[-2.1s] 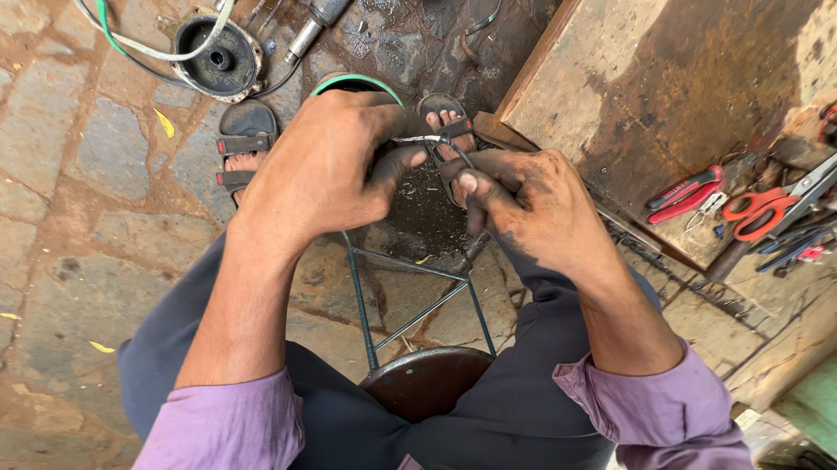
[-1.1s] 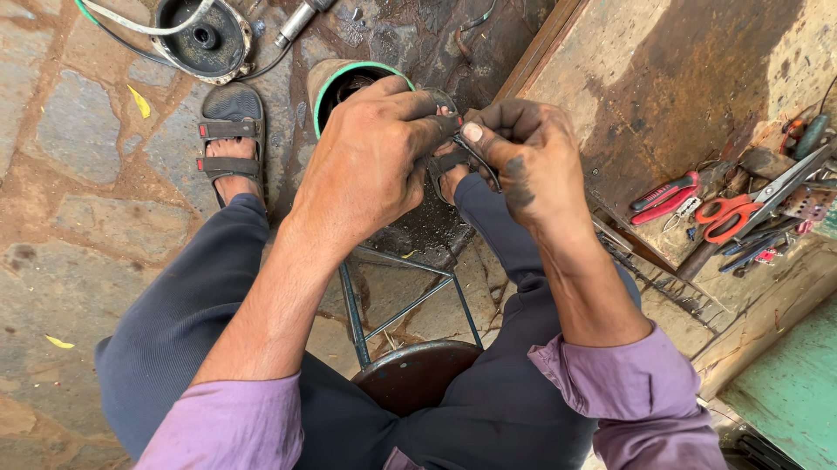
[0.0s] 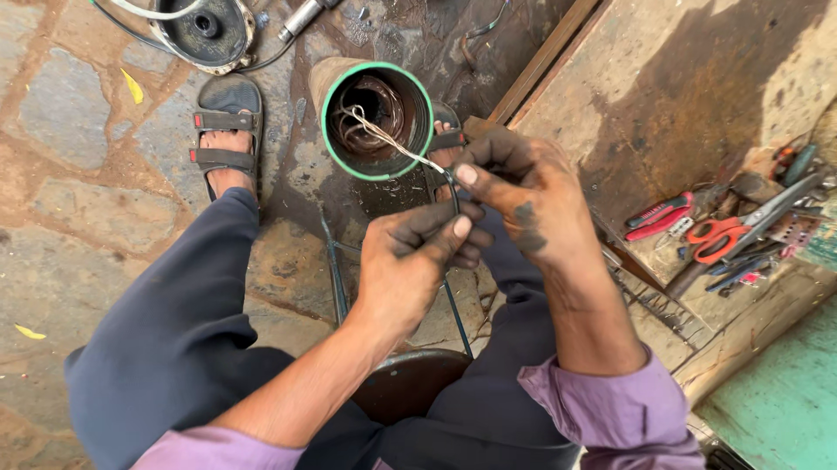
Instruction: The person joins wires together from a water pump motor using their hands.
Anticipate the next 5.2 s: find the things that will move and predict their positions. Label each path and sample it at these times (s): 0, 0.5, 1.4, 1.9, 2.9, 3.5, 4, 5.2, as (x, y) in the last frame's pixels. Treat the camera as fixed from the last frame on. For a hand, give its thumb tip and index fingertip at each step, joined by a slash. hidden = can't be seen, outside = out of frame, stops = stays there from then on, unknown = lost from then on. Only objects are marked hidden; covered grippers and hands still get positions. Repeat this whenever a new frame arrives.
black wire spliced to copper motor leads: (445, 175) (452, 178) (455, 166) (453, 169) (466, 170) (487, 151) (494, 164) (494, 164)
left hand: (466, 218)/(479, 211) (469, 213)/(477, 211) (466, 210)/(475, 200) (461, 208)/(476, 203) (469, 212)/(484, 214) (508, 193)/(521, 175) (438, 121)/(433, 133) (362, 42)/(401, 53)
right hand: (463, 174)/(464, 178) (468, 182)/(469, 181) (466, 167)/(469, 168) (462, 167)/(452, 157) (476, 168)/(472, 170) (485, 158)/(478, 141) (555, 131)/(549, 110) (552, 87)/(589, 51)

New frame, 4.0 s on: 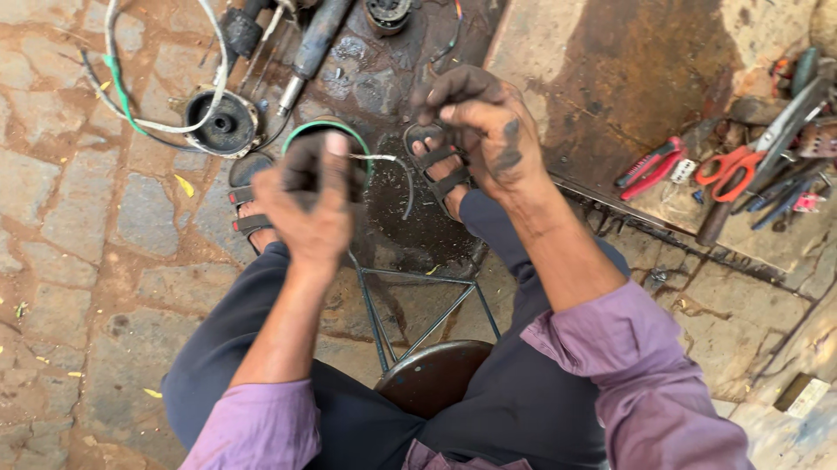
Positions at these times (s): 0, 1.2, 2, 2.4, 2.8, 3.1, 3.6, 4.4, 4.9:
black wire spliced to copper motor leads: (395, 161) (395, 161) (388, 144) (404, 143) (405, 141) (401, 145) (401, 149) (376, 148) (378, 145)
left hand: (336, 137)/(350, 147) (234, 101)/(288, 98) (356, 166)/(375, 133) (352, 178)/(382, 135) (357, 171)/(377, 135) (362, 169)/(374, 137) (379, 171)/(378, 144) (373, 178)/(350, 147) (385, 164)/(356, 140)
right hand: (454, 114)/(440, 98) (434, 79)/(444, 41) (413, 154)/(409, 130) (437, 109)/(423, 124) (439, 108)/(425, 123) (425, 117)/(415, 124) (424, 114)/(429, 107) (388, 119)/(409, 120) (390, 126)/(410, 134)

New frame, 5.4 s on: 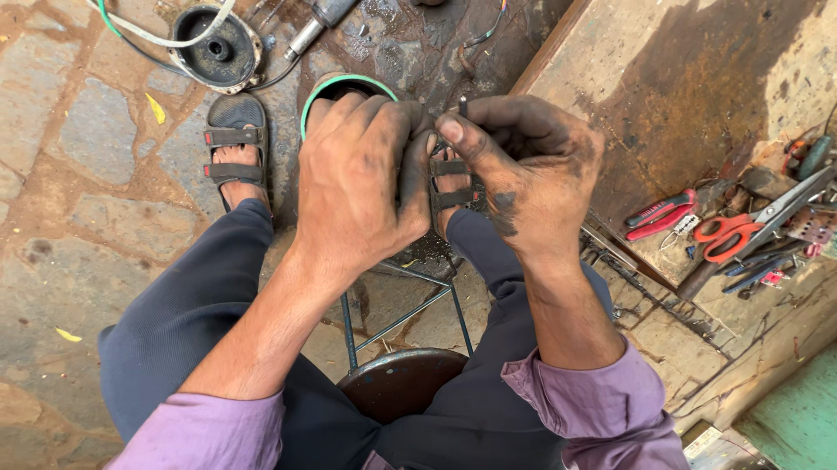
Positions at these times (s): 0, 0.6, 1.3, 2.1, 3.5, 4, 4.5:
black wire spliced to copper motor leads: (438, 138) (458, 141) (460, 138) (450, 125) (457, 123) stops
left hand: (424, 139)/(415, 125) (431, 145)/(433, 114) (433, 152)/(443, 127) (427, 128)/(427, 120) (435, 139)/(441, 101) (435, 133)/(434, 116) (436, 131)/(431, 116)
right hand: (450, 126)/(464, 115) (486, 121)/(501, 106) (475, 135)/(472, 112) (462, 132)/(466, 128) (465, 138)/(476, 116) (462, 135)/(471, 118) (467, 131)/(473, 118)

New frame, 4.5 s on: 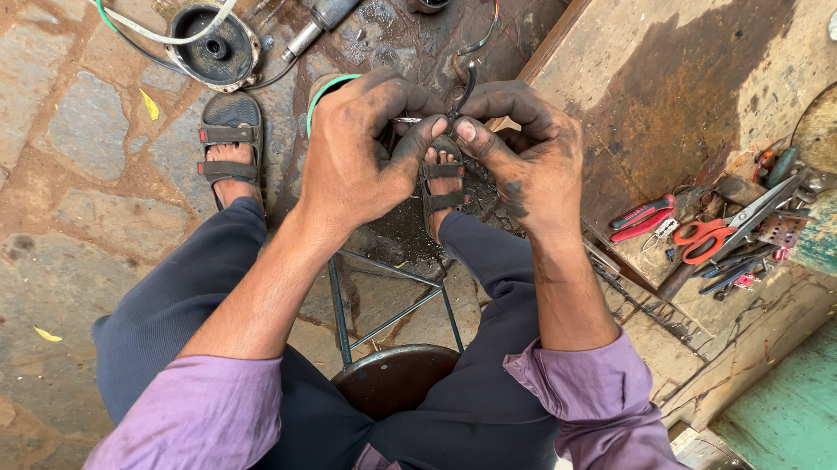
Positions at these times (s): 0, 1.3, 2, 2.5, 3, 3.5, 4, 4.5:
black wire spliced to copper motor leads: (452, 116) (452, 114) (458, 129) (464, 134) (462, 136) stops
left hand: (435, 129)/(432, 114) (433, 125)/(434, 114) (429, 138)/(437, 120) (436, 142)/(441, 124) (445, 162)/(444, 133) (440, 158)/(434, 121) (433, 143)/(424, 128) (443, 161)/(440, 133)
right hand: (464, 130)/(469, 118) (476, 110)/(485, 95) (473, 110)/(475, 100) (502, 103)/(489, 114) (475, 111)/(478, 117) (468, 111)/(472, 112) (482, 117)/(490, 110) (470, 117)/(479, 111)

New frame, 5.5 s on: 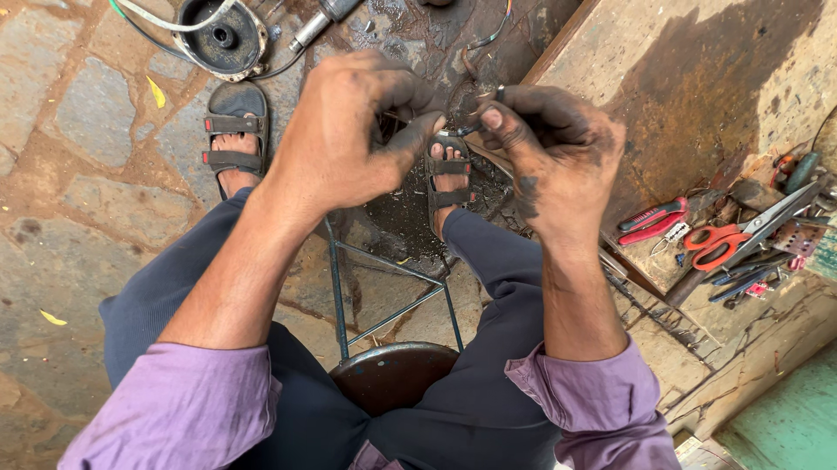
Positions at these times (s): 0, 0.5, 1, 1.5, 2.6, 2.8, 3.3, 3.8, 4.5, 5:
black wire spliced to copper motor leads: (460, 132) (461, 125) (462, 129) (433, 151) (461, 130) (461, 128) (462, 120) (462, 124) (453, 126) (455, 124)
left hand: (420, 127)/(419, 121) (443, 170)/(438, 125) (442, 159)/(431, 127) (411, 115)/(412, 110) (431, 150)/(435, 125) (424, 142)/(435, 118) (420, 130)/(429, 113) (408, 136)/(427, 107) (413, 139)/(423, 98) (429, 147)/(441, 98)
right hand: (488, 112)/(503, 95) (478, 115)/(492, 100) (476, 119)/(485, 106) (462, 165)/(460, 150) (479, 115)/(473, 136) (487, 111)/(467, 133) (489, 108)/(468, 136) (501, 108)/(481, 125) (484, 114)/(471, 144) (471, 112)/(467, 137)

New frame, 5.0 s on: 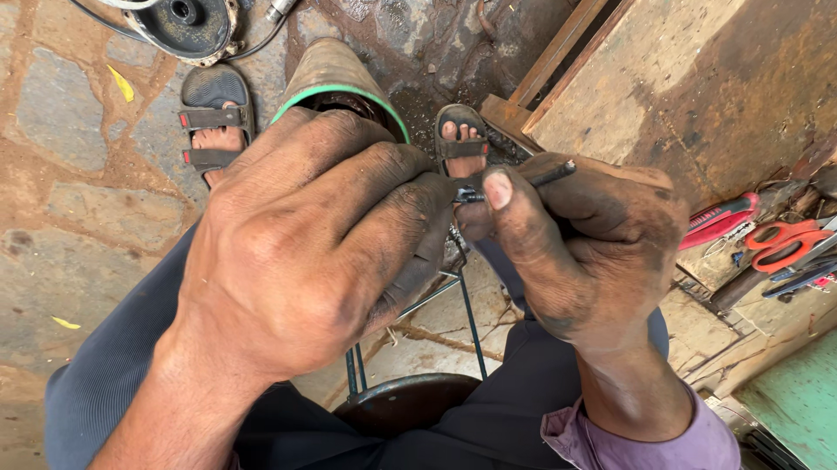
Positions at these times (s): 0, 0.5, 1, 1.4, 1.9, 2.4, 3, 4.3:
black wire spliced to copper motor leads: (473, 195) (472, 204) (482, 194) (478, 194) (475, 201) (478, 200) (465, 188) (457, 189)
left hand: (434, 240)/(450, 173) (445, 266)/(443, 204) (434, 239)/(447, 190) (438, 232)/(448, 184) (424, 253)/(451, 182) (425, 232)/(441, 181) (417, 226)/(416, 196) (413, 207)/(416, 174)
right hand: (499, 174)/(490, 193) (482, 187)/(480, 195) (498, 184)/(492, 191) (493, 175)/(483, 195) (485, 188)/(485, 202) (497, 185)/(486, 199) (479, 178)/(479, 197) (469, 190)/(472, 193)

